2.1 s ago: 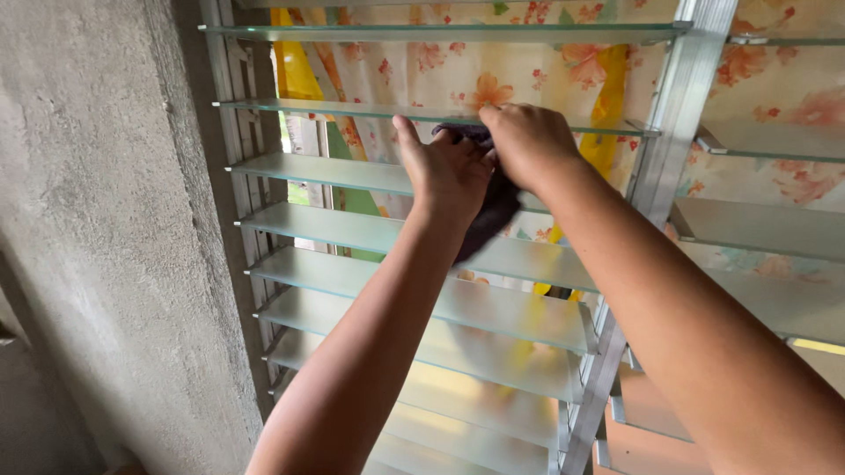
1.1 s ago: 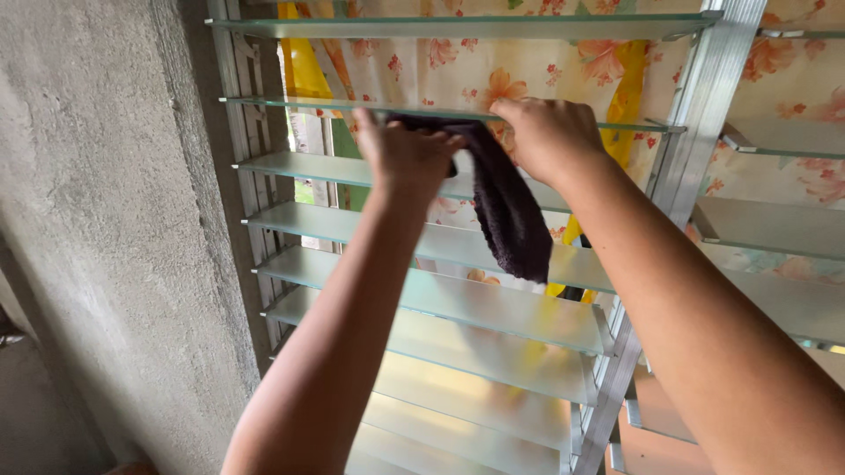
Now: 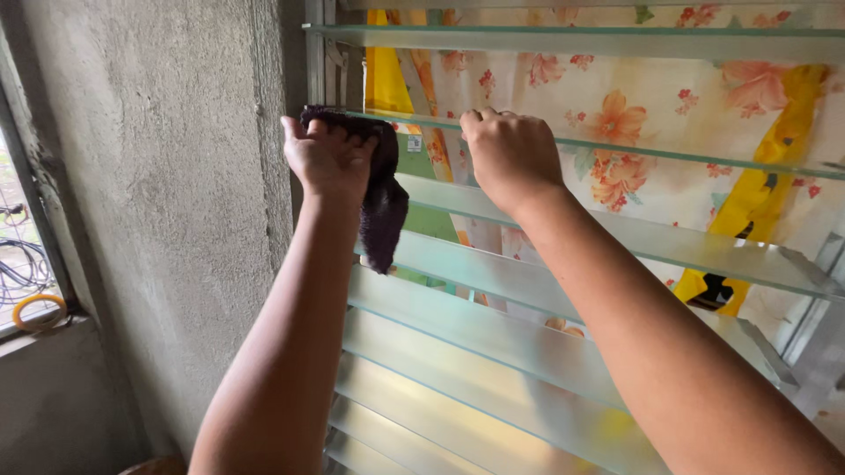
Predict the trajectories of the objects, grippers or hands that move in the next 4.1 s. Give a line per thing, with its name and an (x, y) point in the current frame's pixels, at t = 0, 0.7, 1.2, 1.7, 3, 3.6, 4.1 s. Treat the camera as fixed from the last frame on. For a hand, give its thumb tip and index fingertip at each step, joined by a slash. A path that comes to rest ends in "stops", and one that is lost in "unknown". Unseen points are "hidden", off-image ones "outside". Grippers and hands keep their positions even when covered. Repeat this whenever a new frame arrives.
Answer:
dark purple cleaning cloth: (379, 178) (435, 185) (465, 177) (457, 223) (767, 318) (748, 356) (641, 274)
left hand: (283, 113)/(332, 97) (306, 105)/(397, 104) (366, 99)/(445, 107) (453, 128)/(464, 123) outside outside (811, 261)/(781, 265)
right hand: (479, 135)/(475, 134) (489, 139)/(480, 130) (502, 141)/(489, 130) (708, 196)/(688, 168) outside outside outside

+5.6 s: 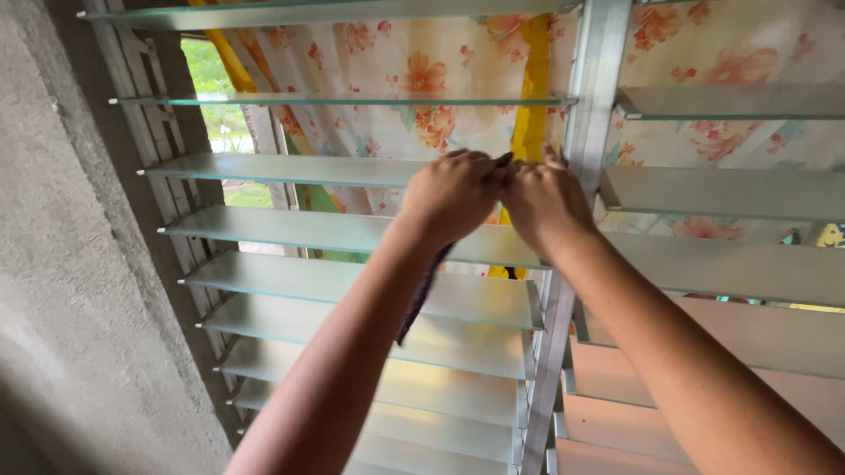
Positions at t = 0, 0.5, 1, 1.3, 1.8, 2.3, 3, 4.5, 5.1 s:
dark purple cleaning cloth: (442, 251) (324, 209) (468, 251) (333, 229) (323, 238) (263, 228) (306, 244) (216, 255) (239, 250)
left hand: (491, 172)/(485, 177) (345, 159)/(344, 162) (492, 170)/(499, 159) (352, 172)/(355, 163) (353, 160)/(363, 160) (284, 161)/(290, 163) (324, 172)/(329, 171) (202, 179)/(205, 183) (236, 215)/(234, 176)
right hand: (521, 188)/(519, 185) (517, 188)/(519, 190) (507, 191)/(517, 187) (503, 191)/(515, 192) (400, 210)/(427, 186) (373, 211)/(397, 182) (322, 219)/(335, 126) (298, 203)/(298, 186) (311, 217)/(314, 181)

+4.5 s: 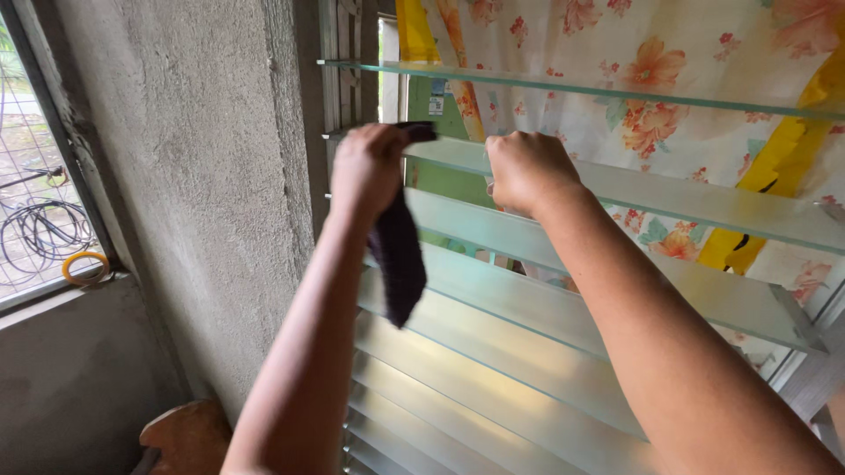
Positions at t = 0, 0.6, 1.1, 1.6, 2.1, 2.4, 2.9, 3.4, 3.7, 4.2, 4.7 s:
dark purple cleaning cloth: (395, 227) (429, 231) (519, 240) (602, 279) (644, 282) outside outside outside outside outside outside
left hand: (402, 137)/(402, 142) (435, 188)/(446, 141) (540, 186)/(547, 155) (618, 210)/(630, 172) (692, 215)/(710, 182) outside outside outside/(812, 296) outside/(839, 377) outside (752, 227)/(828, 190)
right hand: (498, 186)/(502, 166) (514, 207)/(527, 163) (715, 216)/(692, 200) (726, 219)/(690, 184) outside outside outside outside outside outside outside

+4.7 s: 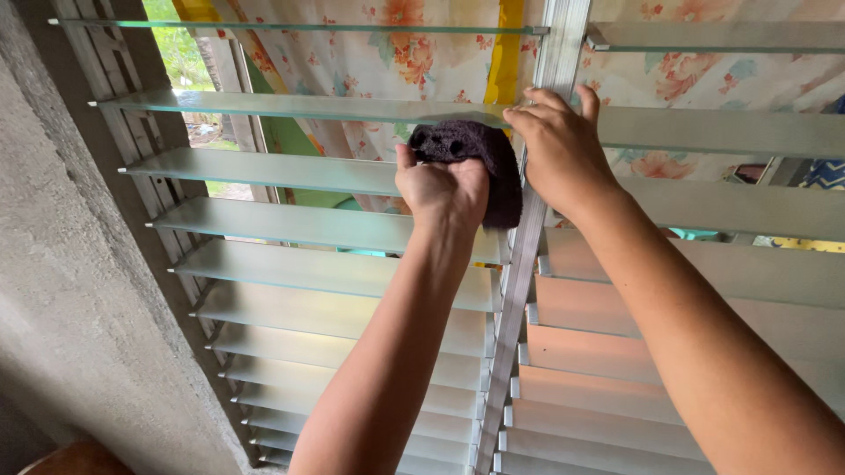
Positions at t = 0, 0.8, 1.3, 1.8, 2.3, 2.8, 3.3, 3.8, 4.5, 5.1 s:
dark purple cleaning cloth: (482, 156) (345, 151) (391, 147) (303, 152) (334, 162) (220, 156) (235, 157) (183, 159) (152, 180) (204, 168)
left hand: (399, 139)/(427, 108) (261, 142)/(306, 103) (334, 136)/(393, 109) (219, 133)/(262, 99) (221, 130)/(273, 103) (135, 149)/(196, 118) (127, 151)/(175, 114) (83, 151)/(129, 117) (76, 163)/(118, 146) (221, 177)/(216, 171)
right hand: (544, 139)/(511, 118) (510, 141)/(496, 133) (361, 89)/(382, 108) (355, 119)/(376, 136) (325, 107)/(362, 130) (232, 120)/(266, 133) (223, 120)/(267, 151) (223, 124)/(262, 137) (217, 160)/(235, 151) (298, 204)/(276, 185)

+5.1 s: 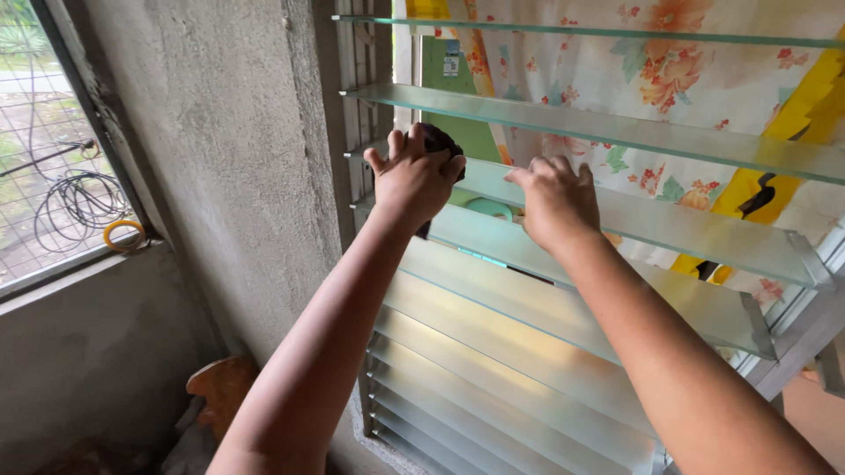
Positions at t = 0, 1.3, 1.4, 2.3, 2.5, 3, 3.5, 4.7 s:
dark purple cleaning cloth: (436, 148) (452, 210) (426, 192) (439, 224) (410, 196) (390, 157) (406, 182) (618, 230)
left hand: (453, 161)/(444, 153) (495, 179)/(501, 156) (464, 157)/(469, 139) (472, 178)/(484, 161) (433, 162)/(447, 144) (393, 166)/(410, 152) (416, 155)/(422, 143) (628, 232)/(660, 212)
right hand: (531, 208)/(511, 181) (520, 224)/(566, 118) (517, 221)/(568, 118) (481, 208)/(498, 123) (489, 202)/(504, 119) (488, 201)/(508, 119) (540, 213)/(539, 148) (706, 256)/(761, 168)

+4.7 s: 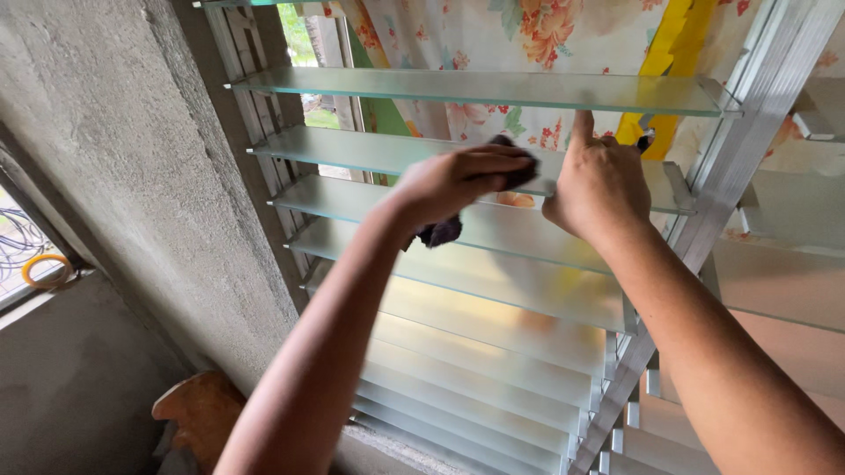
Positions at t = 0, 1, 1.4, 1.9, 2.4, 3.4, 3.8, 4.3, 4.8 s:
dark purple cleaning cloth: (482, 182) (426, 186) (603, 170) (514, 204) (568, 193) (667, 233) (576, 205) (523, 195) (620, 294)
left hand: (490, 182)/(514, 159) (462, 142)/(471, 128) (651, 167)/(666, 146) (571, 160)/(594, 145) (694, 164)/(685, 164) (691, 212)/(730, 186) (592, 206)/(633, 170) (546, 194)/(557, 158) (616, 219)/(637, 191)
right hand: (560, 192)/(587, 108) (583, 214)/(614, 118) (704, 209)/(732, 128) (702, 207)/(808, 117) (699, 209)/outside (708, 203)/(824, 116) (690, 206)/(803, 118) (672, 220)/(742, 147) (651, 244)/(674, 215)

